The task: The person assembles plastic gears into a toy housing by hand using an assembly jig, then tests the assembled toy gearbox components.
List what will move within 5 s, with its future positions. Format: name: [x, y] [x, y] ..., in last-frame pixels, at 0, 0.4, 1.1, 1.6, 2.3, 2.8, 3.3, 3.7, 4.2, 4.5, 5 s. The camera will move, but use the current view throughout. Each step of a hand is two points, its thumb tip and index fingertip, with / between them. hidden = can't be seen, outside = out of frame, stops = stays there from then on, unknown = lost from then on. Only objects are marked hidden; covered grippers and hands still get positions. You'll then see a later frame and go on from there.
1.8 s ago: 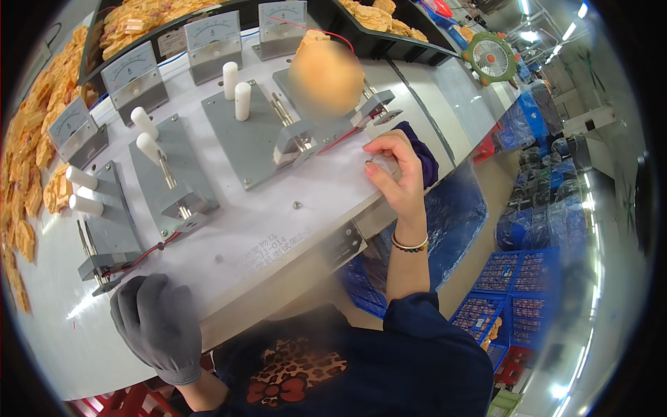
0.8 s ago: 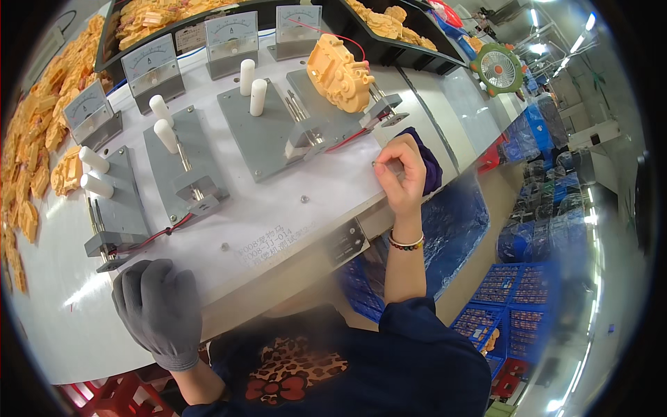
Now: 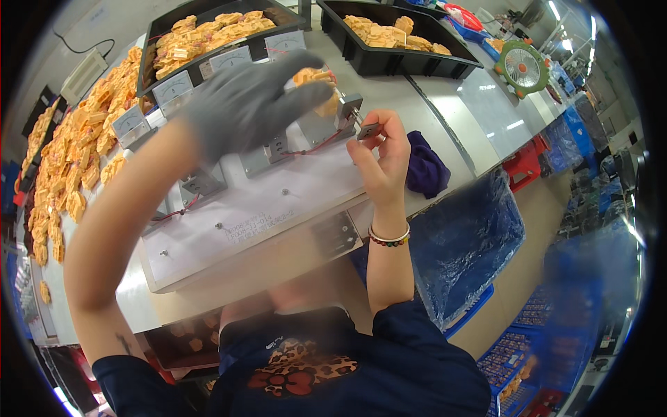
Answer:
yellow plastic toy gearbox: [113, 169] [113, 169] [113, 169] [117, 162] [135, 156] [140, 176] [133, 177] stops
yellow plastic toy gearbox: [76, 205] [76, 205] [76, 205] [76, 205] [76, 205] [76, 205] [84, 197] [89, 202] [73, 190] [93, 151] [124, 127]
left hand: [296, 116]/[308, 81] [343, 35]/[337, 26] [131, 176]/[123, 157] [107, 145]/[117, 122] [120, 132]/[127, 123] [147, 155]/[145, 141] [93, 196]/[77, 193] [96, 206]/[83, 210] [52, 202]/[77, 163] [116, 174]/[86, 142] [87, 111]/[133, 95]
right hand: [350, 142]/[363, 122] [369, 156]/[381, 132] [376, 135]/[397, 108] [158, 252]/[141, 201] [171, 263]/[150, 236] [167, 267]/[144, 235] [219, 250]/[212, 206] [184, 273]/[175, 255] [176, 277]/[168, 254] [185, 268]/[175, 254] [192, 262]/[190, 243]

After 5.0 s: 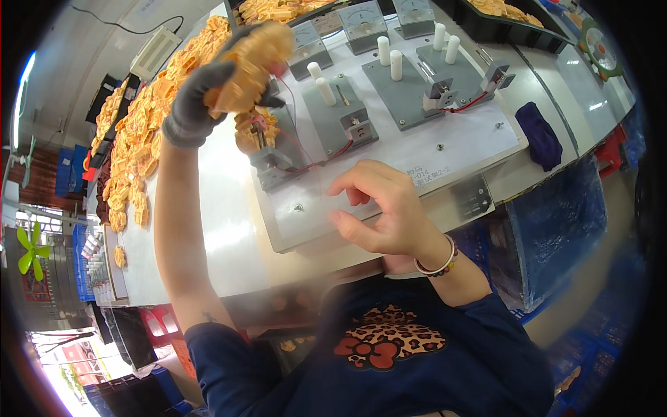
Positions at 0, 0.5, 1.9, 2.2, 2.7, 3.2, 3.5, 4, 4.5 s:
yellow plastic toy gearbox: [250, 69] [292, 91] [233, 50] [279, 23] [302, 53] [328, 89] stops
yellow plastic toy gearbox: [141, 214] [141, 214] [141, 214] [141, 214] [141, 214] [141, 214] [141, 214] [145, 203] [132, 123]
left hand: [199, 52]/[256, 37] [270, 89]/[306, 79] [194, 26]/[233, 17] [273, 3]/outside [322, 33]/[331, 35] [165, 42]/[196, 34] [133, 173]/[130, 179] [157, 203]/[141, 209] [130, 147]/[153, 120]
right hand: [338, 216]/[338, 195] [336, 217]/[346, 197] [360, 175]/[364, 114] [368, 186]/[364, 146] [369, 186]/[368, 143] [356, 182]/[376, 111] [357, 181]/[394, 102] [364, 184]/[400, 109] [439, 119]/[450, 81]

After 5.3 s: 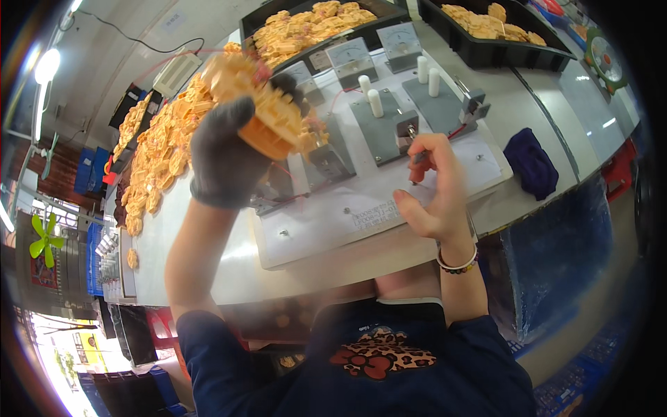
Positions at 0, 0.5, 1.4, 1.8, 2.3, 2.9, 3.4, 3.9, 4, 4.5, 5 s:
yellow plastic toy gearbox: [253, 104] [302, 99] [373, 98] stops
yellow plastic toy gearbox: [192, 161] [192, 161] [192, 161] [200, 150] [167, 136] [436, 74] stops
left hand: [237, 102]/[265, 67] [368, 68]/[346, 27] [173, 136]/[174, 136] [215, 158]/[197, 156] [166, 130]/[173, 117] [414, 78]/[444, 68] [396, 179]/[435, 161] [282, 243]/[279, 234] [281, 242]/[279, 231] [304, 229]/[296, 223] [345, 212]/[340, 207]
right hand: [402, 193]/[413, 152] [395, 196]/[405, 151] [412, 176]/[460, 112] [419, 172]/[458, 114] [466, 131]/[488, 97] [474, 150]/[479, 124] [471, 133]/[504, 106] [481, 153]/[485, 145] [482, 155]/[484, 148] [477, 150]/[485, 138] [421, 181]/[427, 166]

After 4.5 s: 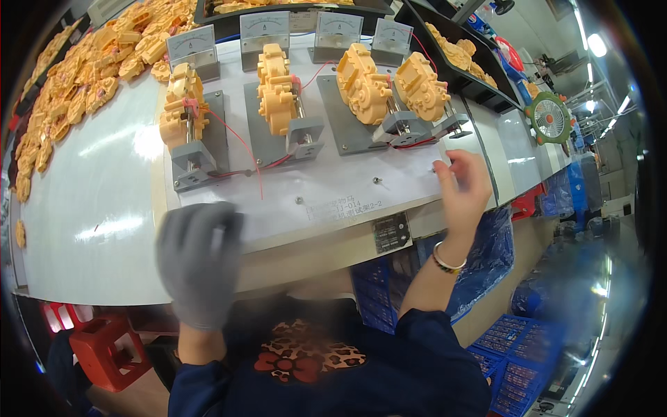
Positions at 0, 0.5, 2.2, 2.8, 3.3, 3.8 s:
left hand: [236, 221]/[231, 214] [287, 204]/[282, 197] [212, 212]/[206, 206] [210, 216]/[204, 210] [212, 219]/[208, 216] [254, 220]/[241, 211]
right hand: [431, 164]/[442, 156] [373, 182]/[382, 168] [382, 168]/[392, 167] [379, 170]/[388, 167] [375, 169]/[380, 163] [405, 162]/[407, 159]

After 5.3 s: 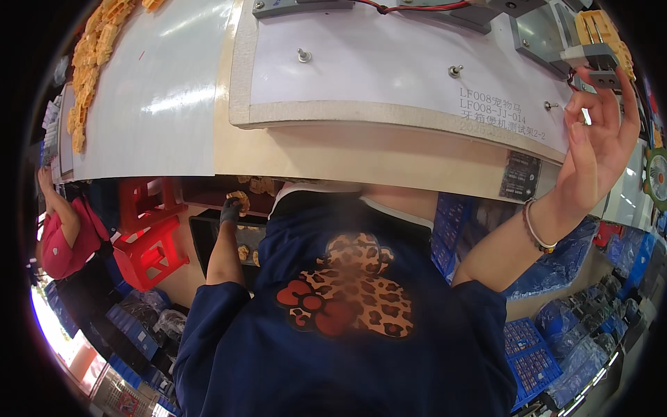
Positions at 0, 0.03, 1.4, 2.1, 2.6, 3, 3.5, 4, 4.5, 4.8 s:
left hand: [409, 254]/[404, 241] [409, 253]/[405, 241] [404, 252]/[401, 243] [403, 250]/[399, 243] [405, 252]/[402, 243] [403, 253]/[398, 244] [407, 252]/[404, 243] [402, 245]/[401, 237] [413, 251]/[412, 246] [457, 261]/[451, 253]
right hand: [521, 263]/[524, 261] [521, 263]/[524, 261] [517, 261]/[521, 259] [517, 260]/[521, 258] [519, 262]/[522, 261] [518, 259]/[521, 257] [520, 263]/[523, 261] [520, 263]/[524, 261] [508, 269]/[514, 265] [504, 271]/[508, 268]

